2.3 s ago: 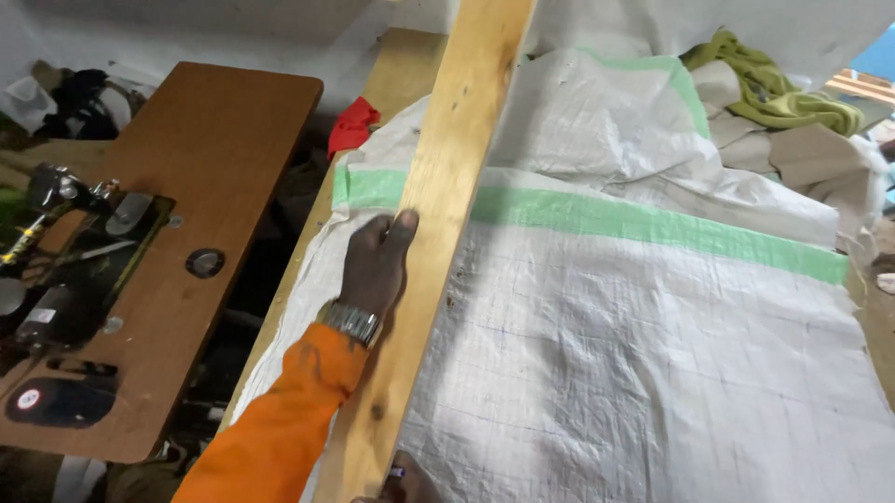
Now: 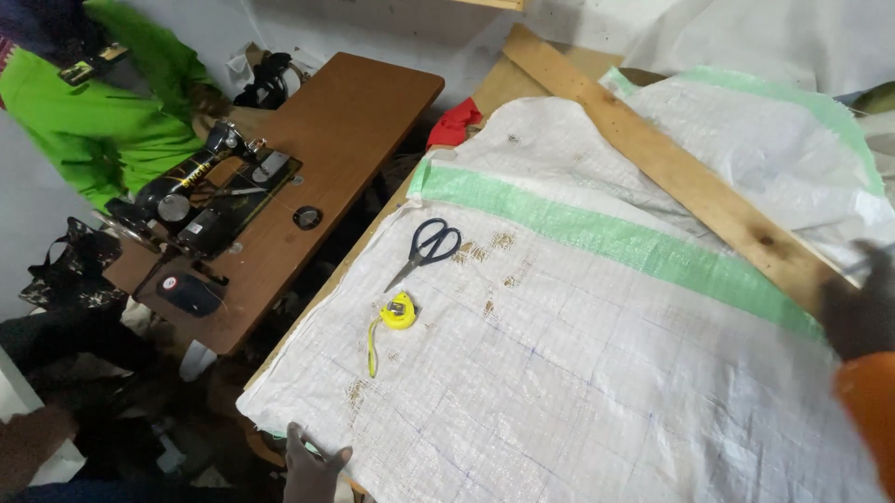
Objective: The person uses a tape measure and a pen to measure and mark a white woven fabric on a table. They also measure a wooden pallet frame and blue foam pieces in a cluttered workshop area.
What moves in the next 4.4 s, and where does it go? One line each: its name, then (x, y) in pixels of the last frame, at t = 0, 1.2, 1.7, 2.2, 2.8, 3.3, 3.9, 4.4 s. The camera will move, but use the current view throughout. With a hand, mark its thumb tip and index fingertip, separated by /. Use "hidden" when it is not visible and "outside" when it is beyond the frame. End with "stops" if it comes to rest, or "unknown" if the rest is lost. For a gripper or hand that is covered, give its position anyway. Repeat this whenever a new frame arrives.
long wooden plank: (678, 170) hidden (761, 253) (761, 253) (761, 253) (761, 253) (761, 253) hidden
yellow tape measure: (397, 312) (555, 426) outside outside hidden hidden hidden hidden
blue ballpoint pen: (315, 450) (624, 393) (624, 393) (624, 393) hidden hidden hidden hidden
left hand: (352, 444)/(290, 426) (555, 457)/(579, 412) outside unknown
right hand: (778, 301)/(813, 264) outside outside unknown

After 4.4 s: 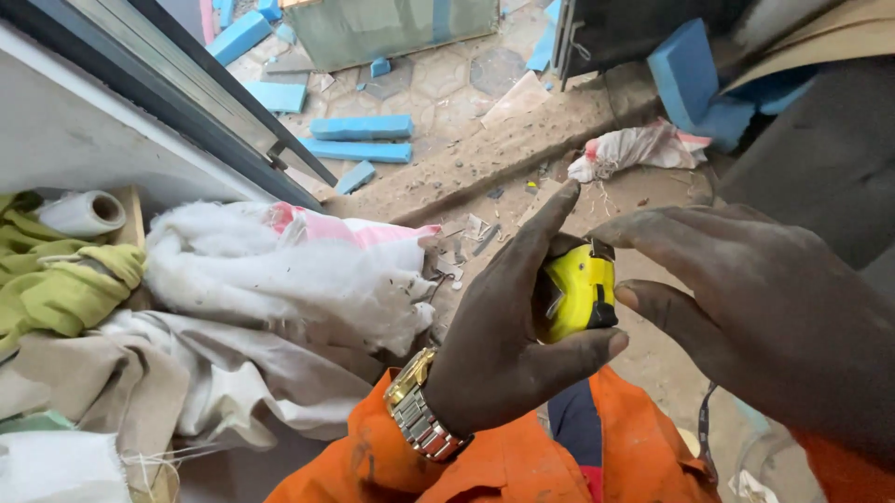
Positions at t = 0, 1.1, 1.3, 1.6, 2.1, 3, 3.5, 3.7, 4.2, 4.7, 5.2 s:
yellow tape measure: (578, 291) outside outside outside outside outside outside outside outside outside outside
left hand: (621, 340)/(567, 187) outside outside outside outside outside outside outside outside outside outside
right hand: (624, 290)/(604, 237) outside outside outside outside outside outside outside outside outside outside

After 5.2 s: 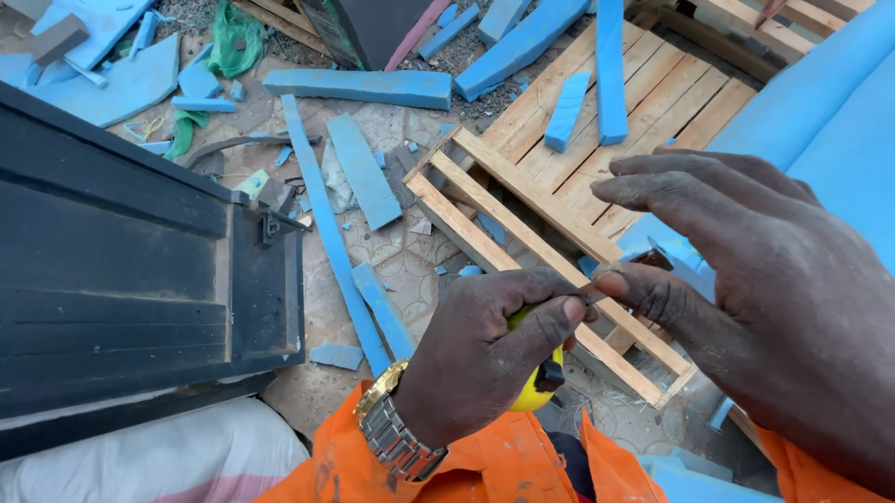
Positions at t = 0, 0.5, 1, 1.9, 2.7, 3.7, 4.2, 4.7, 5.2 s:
yellow tape measure: (536, 370) (472, 264) (431, 209) (387, 259) (371, 207) (433, 256) (447, 255) stops
left hand: (580, 299)/(598, 311) (513, 207)/(533, 231) (470, 152)/(498, 178) (409, 208)/(417, 239) (388, 172)/(390, 196) (441, 237)/(444, 244) (453, 239)/(454, 246) (456, 245)/(457, 249) (456, 248)/(456, 249)
right hand: (605, 283)/(603, 186) (522, 185)/(539, 116) (485, 147)/(506, 132) (475, 110)/(494, 135) (444, 79)/(459, 98) (503, 174)/(511, 175) (504, 169)/(513, 168) (505, 168)/(512, 167) (513, 168)/(516, 171)

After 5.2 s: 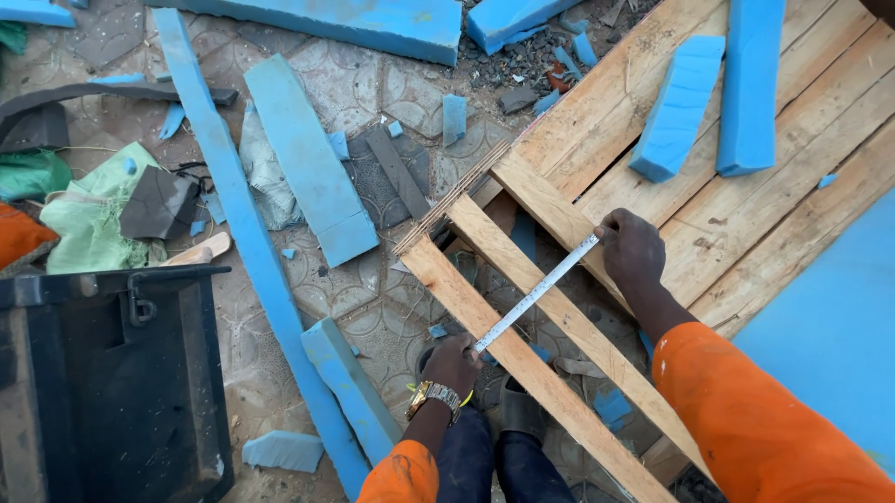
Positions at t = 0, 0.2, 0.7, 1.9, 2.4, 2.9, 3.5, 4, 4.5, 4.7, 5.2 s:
yellow tape measure: (461, 366) (463, 366) (490, 418) outside hidden hidden hidden (512, 436) hidden hidden hidden
left hand: (478, 351)/(477, 349) (479, 351)/(476, 343) (496, 369)/(506, 381) (518, 458)/(521, 478) (500, 465)/(499, 474) (216, 450)/(214, 440) (35, 255)/(39, 235) (34, 264)/(42, 242) (522, 429)/(518, 436) (521, 443)/(515, 454) (521, 433)/(514, 450)
right hand: (597, 228)/(601, 232) (598, 228)/(601, 232) (600, 334)/(635, 285) (496, 469)/(509, 436) (467, 479)/(495, 468) (488, 465)/(509, 449) (487, 467)/(499, 449) (500, 466)/(504, 449) (498, 465)/(516, 449) stops

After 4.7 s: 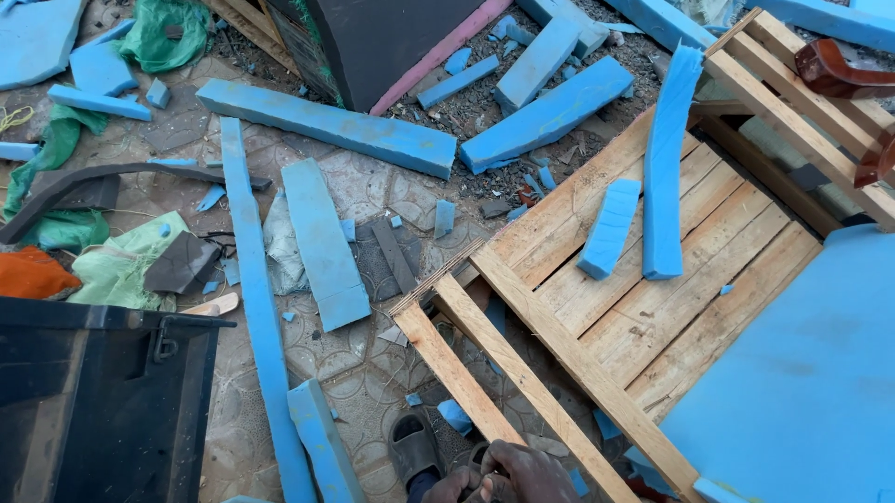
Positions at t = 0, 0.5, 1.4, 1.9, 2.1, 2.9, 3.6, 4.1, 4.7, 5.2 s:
yellow tape measure: hidden hidden (369, 404) (11, 13) outside outside outside outside outside outside
left hand: (488, 476)/(484, 489) (489, 474)/(483, 492) (417, 314)/(415, 348) outside/(92, 3) outside outside outside outside outside outside
right hand: (473, 467)/(486, 472) (475, 465)/(485, 467) (411, 271)/(454, 307) outside outside outside outside outside outside outside

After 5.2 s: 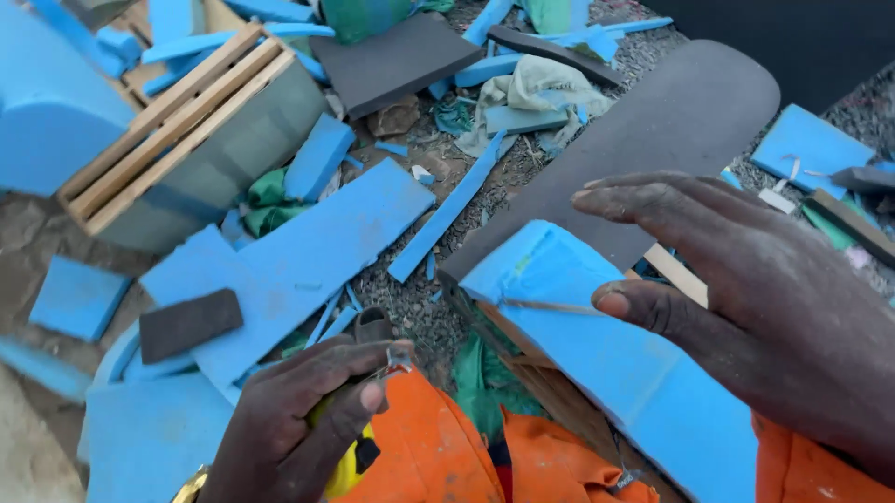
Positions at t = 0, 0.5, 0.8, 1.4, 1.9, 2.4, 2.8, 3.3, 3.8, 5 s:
yellow tape measure: (350, 450) (122, 140) (159, 87) outside outside outside outside outside outside outside
left hand: (376, 375)/(405, 338) (164, 89)/(219, 105) (202, 36)/(252, 71) outside outside outside outside outside outside outside
right hand: (595, 300)/(578, 191) (323, 63)/(359, 22) (325, 21)/outside outside outside outside outside outside outside outside

